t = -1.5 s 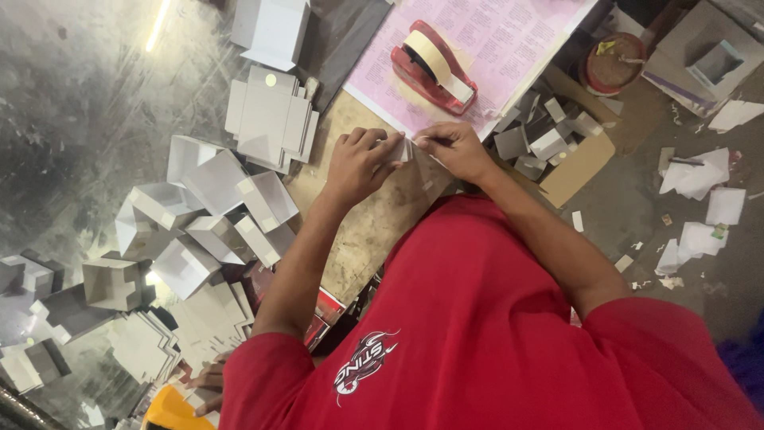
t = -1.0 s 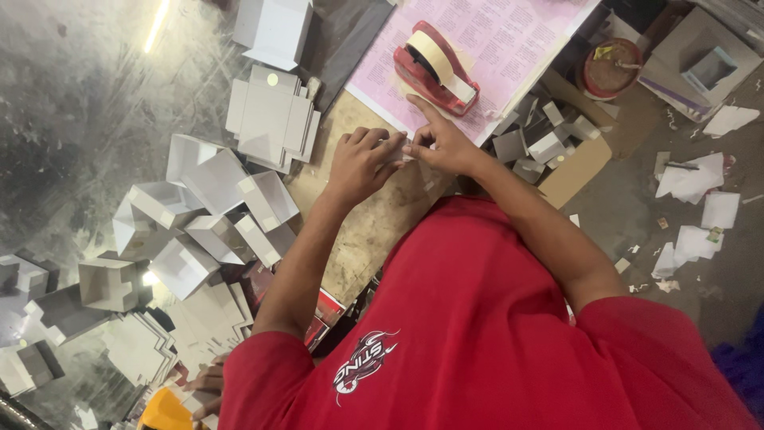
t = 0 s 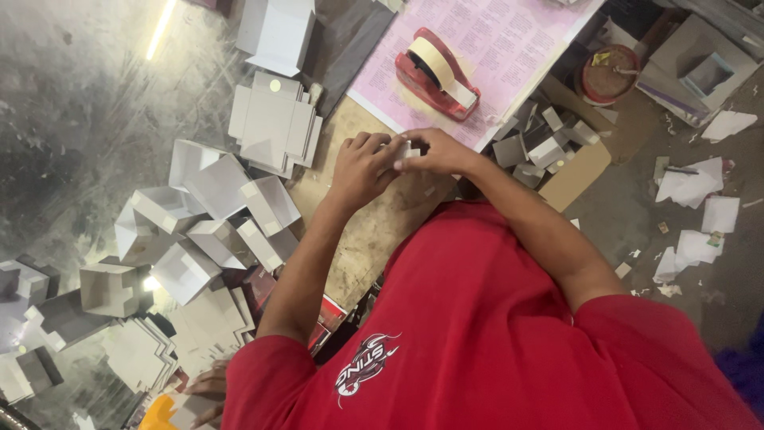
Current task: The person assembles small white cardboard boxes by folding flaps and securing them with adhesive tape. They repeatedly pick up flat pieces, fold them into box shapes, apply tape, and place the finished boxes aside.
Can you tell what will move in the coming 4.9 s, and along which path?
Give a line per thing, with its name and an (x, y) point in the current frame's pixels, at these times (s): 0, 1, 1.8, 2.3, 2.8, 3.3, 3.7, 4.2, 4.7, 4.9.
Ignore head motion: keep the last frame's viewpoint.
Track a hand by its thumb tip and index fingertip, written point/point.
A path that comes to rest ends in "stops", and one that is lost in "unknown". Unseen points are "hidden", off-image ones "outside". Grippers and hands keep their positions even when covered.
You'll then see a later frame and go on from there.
small white cardboard box: (405, 153) (409, 150) (432, 185) (548, 141) (561, 126) stops
stack of flat cardboard blanks: (273, 122) (273, 122) (273, 122) (273, 122) (273, 122) (273, 122) (282, 122) (325, 136) (359, 153) (376, 162)
left hand: (400, 172)/(402, 136) (413, 165)/(404, 137) (447, 205)/(445, 190) (485, 215)/(482, 199) (479, 207)/(475, 196) (423, 192)/(419, 180) (313, 96)/(255, 72) (328, 126)/(271, 102) (351, 149)/(338, 143) (371, 180)/(359, 174)
right hand: (399, 167)/(393, 145) (416, 146)/(408, 135) (470, 171)/(466, 163) (533, 182)/(537, 152) (535, 202)/(531, 186) (469, 208)/(475, 196) (484, 223)/(486, 212) (475, 206)/(476, 202) (394, 154)/(406, 138) (406, 164)/(412, 118)

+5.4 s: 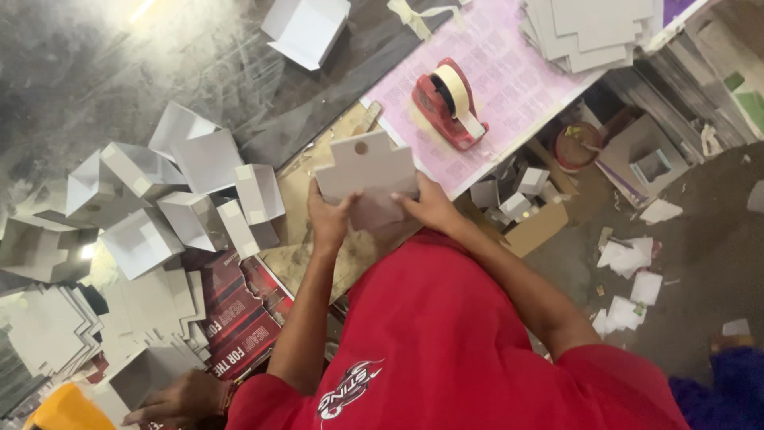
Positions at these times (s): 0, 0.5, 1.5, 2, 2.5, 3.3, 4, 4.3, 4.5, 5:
stack of flat cardboard blanks: (368, 179) (365, 183) (388, 204) stops
white cardboard box blank with round hole: hidden hidden (368, 174) (389, 180) (378, 169) (380, 181) stops
short strip of masking tape: hidden hidden hidden hidden hidden hidden (474, 136) (497, 161) hidden hidden
left hand: (359, 191)/(337, 177) (349, 189)/(324, 181) (363, 198)/(356, 194) (365, 185)/(331, 152) (359, 175)/(360, 153) (420, 150)/(429, 95) (437, 109)/(462, 59) (433, 112)/(461, 61) stops
right hand: (394, 197)/(403, 171) (399, 194)/(404, 174) (388, 200)/(415, 137) (423, 160)/(418, 145) (401, 164)/(408, 139) (480, 123)/(484, 115) (474, 141)/(493, 126) (508, 155)/(520, 144) (495, 140)/(496, 125) (471, 145)/(475, 153)

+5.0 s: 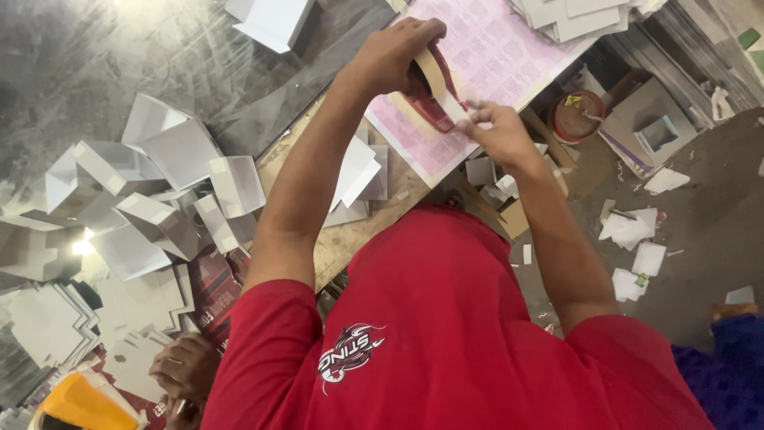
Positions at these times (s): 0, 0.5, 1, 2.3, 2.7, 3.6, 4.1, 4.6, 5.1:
white cardboard box blank with round hole: (356, 170) (356, 170) (342, 167) (332, 169) (331, 172) (324, 168) (333, 164) (339, 164) (343, 165)
short strip of masking tape: hidden hidden hidden (423, 139) (391, 143) (380, 149) (375, 153) (369, 164) (368, 161)
short strip of masking tape: (460, 116) hidden hidden (427, 119) (382, 133) hidden hidden hidden hidden
left hand: (415, 90)/(438, 36) (408, 96)/(419, 22) (323, 138)/(324, 132) (373, 182)/(357, 154) (372, 182)/(358, 153) (375, 181)/(362, 153) (373, 179)/(358, 152) stops
right hand: (456, 123)/(461, 131) (470, 169)/(473, 157) (362, 160)/(365, 98) (417, 146)/(415, 141) (385, 165)/(389, 162) (370, 170)/(387, 161) (375, 162)/(372, 149) (376, 163)/(370, 152) (375, 162)/(379, 150)

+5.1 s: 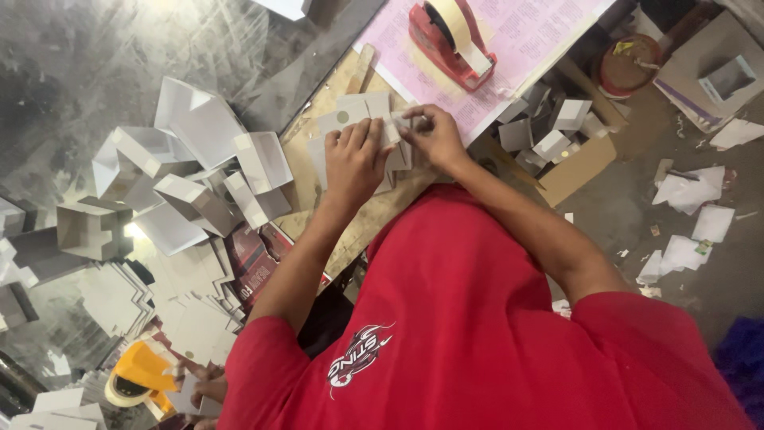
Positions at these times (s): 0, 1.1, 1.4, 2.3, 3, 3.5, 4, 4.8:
white cardboard box blank with round hole: (361, 129) (370, 129) (355, 139) (346, 138) stops
short strip of masking tape: hidden hidden (371, 111) (360, 124) (383, 106) (378, 148) stops
left hand: (391, 147)/(377, 117) (403, 187)/(374, 161) (375, 189)/(362, 145) (372, 172)/(359, 141) (371, 166)/(362, 136) stops
right hand: (399, 130)/(403, 117) (392, 124)/(382, 126) (398, 178)/(389, 169) (374, 155)/(368, 148) (385, 136)/(384, 96) (376, 150)/(380, 116) (365, 159)/(374, 140) (380, 148)/(371, 145)

